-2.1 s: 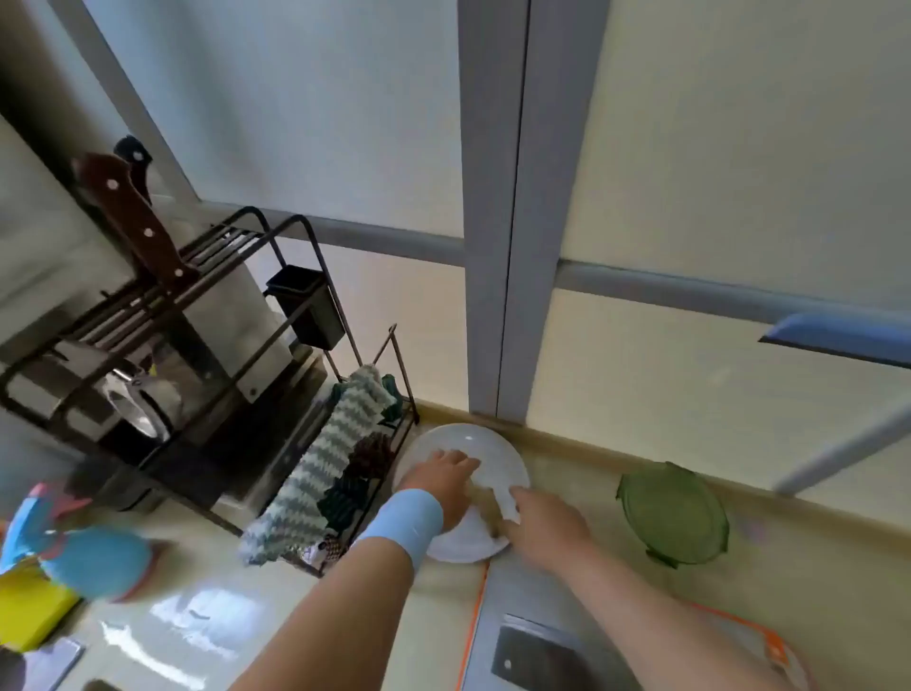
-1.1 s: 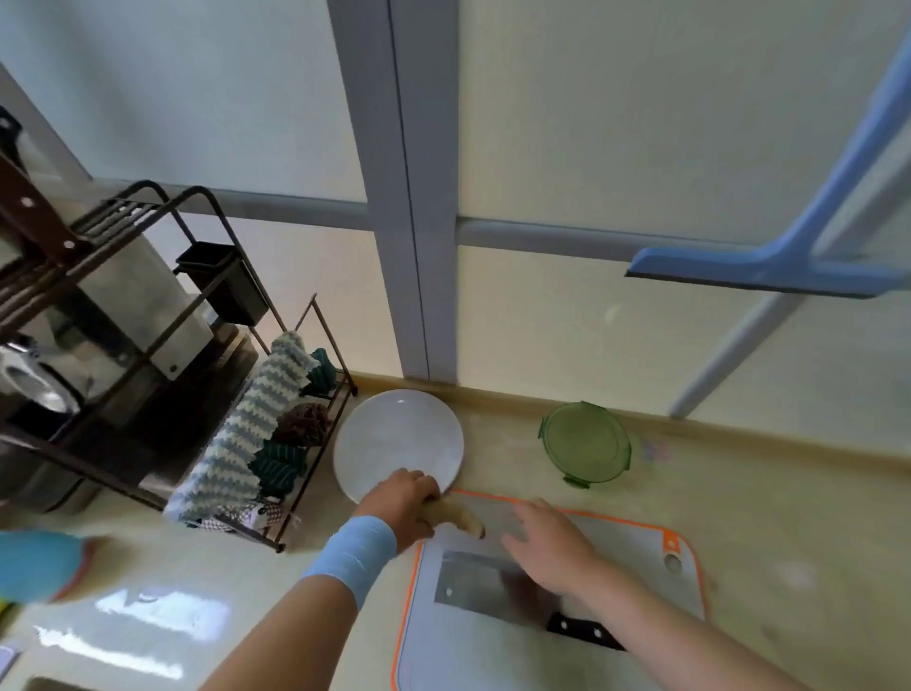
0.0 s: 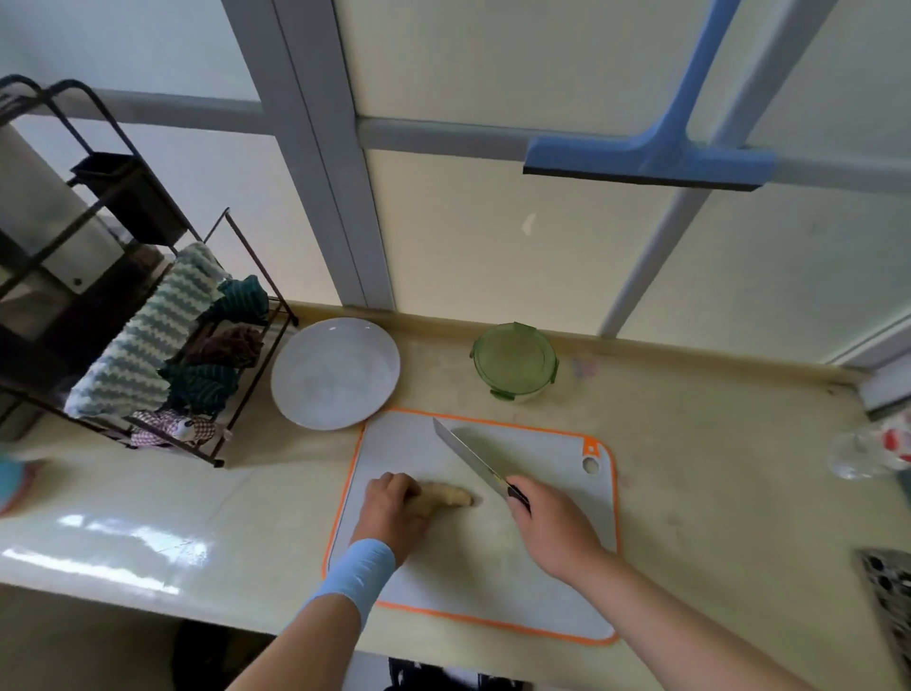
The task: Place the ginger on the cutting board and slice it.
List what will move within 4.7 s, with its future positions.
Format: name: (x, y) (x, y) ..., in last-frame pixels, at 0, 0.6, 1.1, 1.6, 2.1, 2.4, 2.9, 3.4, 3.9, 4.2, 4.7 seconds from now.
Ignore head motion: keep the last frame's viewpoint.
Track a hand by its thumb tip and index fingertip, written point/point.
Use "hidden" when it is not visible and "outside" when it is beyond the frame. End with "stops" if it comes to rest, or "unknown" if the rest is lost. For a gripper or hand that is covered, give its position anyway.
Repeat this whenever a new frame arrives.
ginger root: (434, 496) (425, 499) (420, 498) (426, 494) (425, 493) (422, 497) (420, 500) (408, 513) (411, 516) stops
cleaver with black handle: (473, 457) (449, 458) (415, 487) (423, 488) (423, 482) (424, 483) (419, 481) (439, 468) (440, 473) (428, 486) (431, 514)
left hand: (423, 512)/(418, 494) (409, 517)/(398, 513) (412, 520)/(415, 520) (410, 518)/(416, 509) (417, 498)/(415, 500) (421, 498)/(414, 506) (416, 504)/(412, 504) (416, 540)/(393, 513) (382, 521)/(389, 484) (409, 526)/(413, 525) (413, 525)/(417, 524)
right hand: (511, 497)/(504, 490) (480, 493)/(478, 486) (459, 520)/(451, 506) (478, 547)/(467, 523) (476, 512)/(465, 503) (477, 509)/(465, 502) (457, 499)/(452, 491) (480, 489)/(484, 490) (476, 493)/(471, 481) (465, 508)/(458, 497) (492, 550)/(481, 532)

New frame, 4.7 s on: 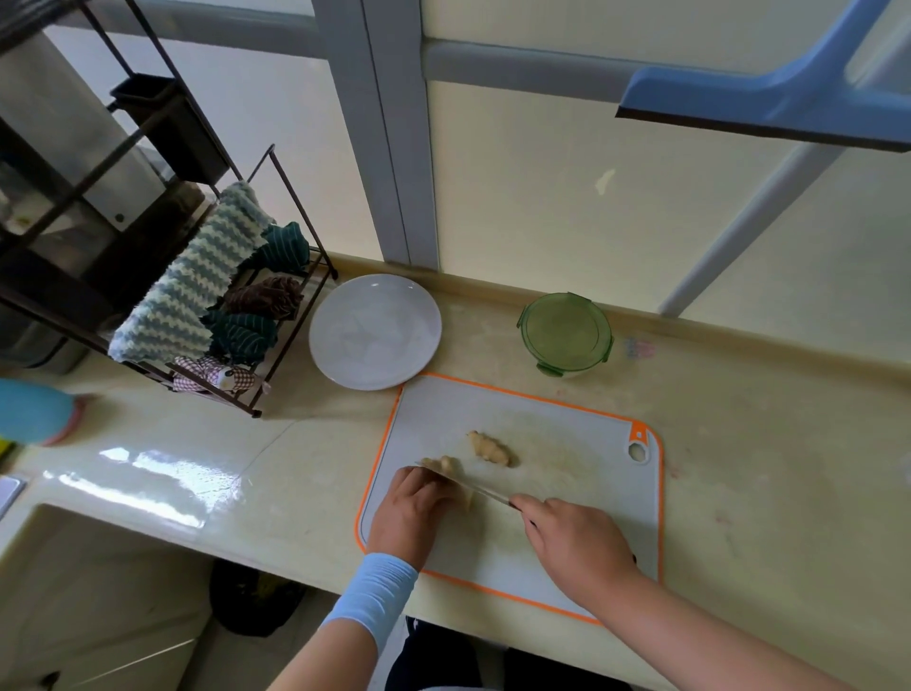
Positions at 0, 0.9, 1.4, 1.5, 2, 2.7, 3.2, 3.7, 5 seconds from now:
cleaver with black handle: (464, 483) (478, 480) (478, 480) (478, 481) (479, 483) (476, 453) (472, 441) (474, 452) (453, 478)
left hand: (448, 495)/(452, 494) (447, 492)/(449, 491) (448, 489)/(449, 486) (447, 491)/(448, 488) (448, 491)/(449, 488) (396, 482)/(422, 461) (448, 487)/(428, 485) (414, 497)/(440, 472) (435, 491)/(450, 490)
right hand: (530, 530)/(519, 511) (535, 505)/(539, 517) (536, 507)/(537, 517) (535, 509)/(539, 517) (539, 508)/(540, 517) (519, 478)/(527, 488) (513, 474)/(526, 486) (511, 489)/(528, 506) (499, 493)/(491, 484)

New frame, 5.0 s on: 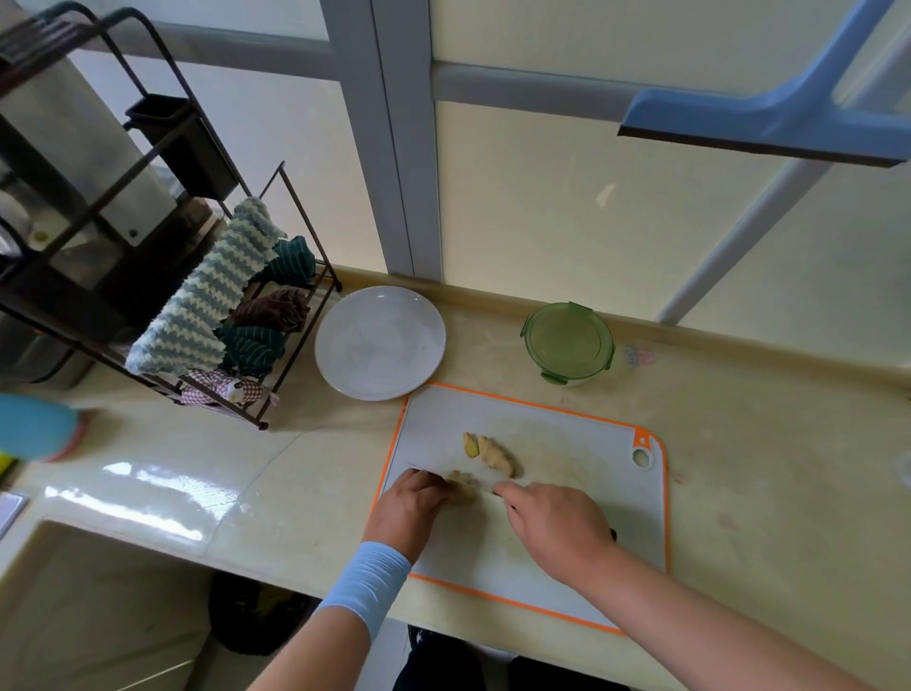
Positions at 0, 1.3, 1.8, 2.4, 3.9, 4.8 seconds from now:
cleaver with black handle: (463, 486) (442, 466) (466, 433) (461, 448) (438, 463) (479, 434)
left hand: (445, 500)/(459, 499) (443, 495)/(449, 498) (449, 478)/(438, 483) (450, 471)/(425, 475) (443, 491)/(448, 495) (437, 493)/(449, 456)
right hand: (509, 500)/(500, 492) (492, 487)/(494, 488) (512, 466)/(526, 478) (504, 479)/(495, 457) (498, 490)/(491, 492) (519, 469)/(531, 484)

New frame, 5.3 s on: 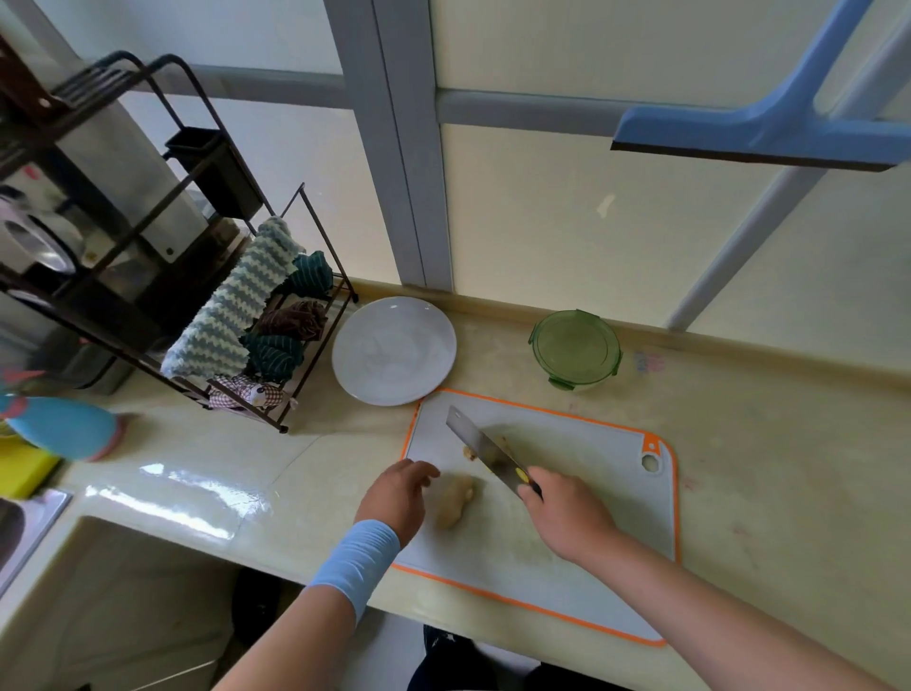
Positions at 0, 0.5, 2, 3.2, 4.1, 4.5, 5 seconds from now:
cleaver with black handle: (484, 447) (478, 469) (459, 477) (448, 479) (450, 477) (460, 482) (455, 467)
left hand: (411, 481)/(438, 473) (444, 494)/(446, 487) (439, 495)/(460, 493) (448, 498)/(457, 492) stops
right hand: (523, 483)/(539, 500) (516, 509)/(525, 521) (494, 516)/(494, 521) (510, 531)/(490, 505) (518, 528)/(498, 513) (509, 521)/(501, 520) (492, 499)/(497, 509)

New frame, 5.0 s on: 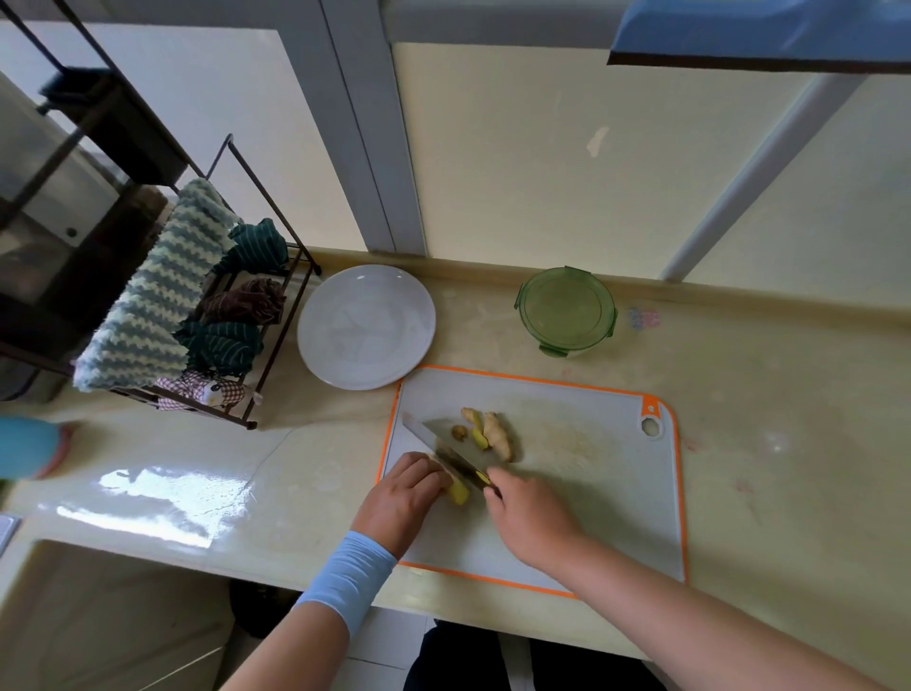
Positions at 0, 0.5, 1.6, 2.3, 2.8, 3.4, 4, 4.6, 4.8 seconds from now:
cleaver with black handle: (444, 452) (461, 434) (495, 429) (525, 410) (521, 395) stops
long thin ginger slice: hidden hidden (414, 413) hidden hidden (449, 445) (438, 438) (422, 394) (423, 393)
small round ginger nub: (458, 432) hidden hidden hidden hidden hidden (452, 403) (442, 378) (439, 377)
left hand: (441, 488)/(448, 481) (462, 487)/(461, 468) (421, 411)/(411, 420) (457, 427)/(468, 402) (451, 417)/(454, 409) (447, 454)/(450, 443) (424, 426)/(427, 425) (421, 383)/(411, 395) (410, 397)/(412, 388)
right hand: (488, 483)/(493, 493) (523, 462)/(512, 430) (562, 475)/(551, 431) (562, 495)/(558, 471) (483, 447)/(485, 432) (472, 465)/(472, 464) (451, 416)/(446, 406) (450, 422)/(449, 402) (442, 399)/(443, 397)

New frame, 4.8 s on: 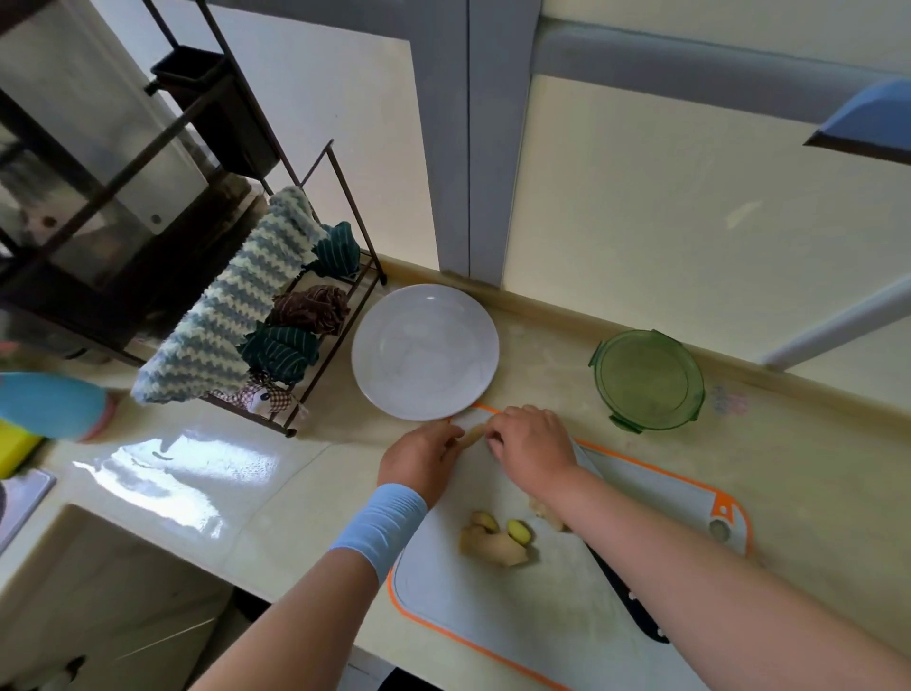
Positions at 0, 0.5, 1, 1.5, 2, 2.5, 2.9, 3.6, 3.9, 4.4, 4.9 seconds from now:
ginger root: (492, 546) (489, 546) (486, 577) (487, 582) (479, 570) (500, 590) (502, 587) (489, 578) (486, 561) (485, 554) (483, 552)
cleaver with black handle: (581, 459) (581, 459) (577, 479) (561, 507) (445, 517) (467, 504) (474, 501) (441, 526) (434, 526) (450, 529) (440, 518)
left hand: (458, 441)/(461, 429) (478, 568)/(477, 515) (467, 575)/(476, 549) (466, 597)/(474, 590) (463, 592)/(480, 589) (479, 591)/(493, 579) (488, 588)/(501, 574) (485, 590)/(496, 586) (482, 584)/(492, 590) stops
right hand: (491, 449)/(493, 447) (489, 528)/(491, 518) (618, 585)/(618, 545) (579, 593)/(591, 552) (513, 583)/(502, 548) (519, 564)/(515, 544) (536, 562)/(531, 540) (507, 628)/(507, 596) (515, 648)/(511, 598) (508, 577)/(509, 558) (503, 564)/(507, 549)

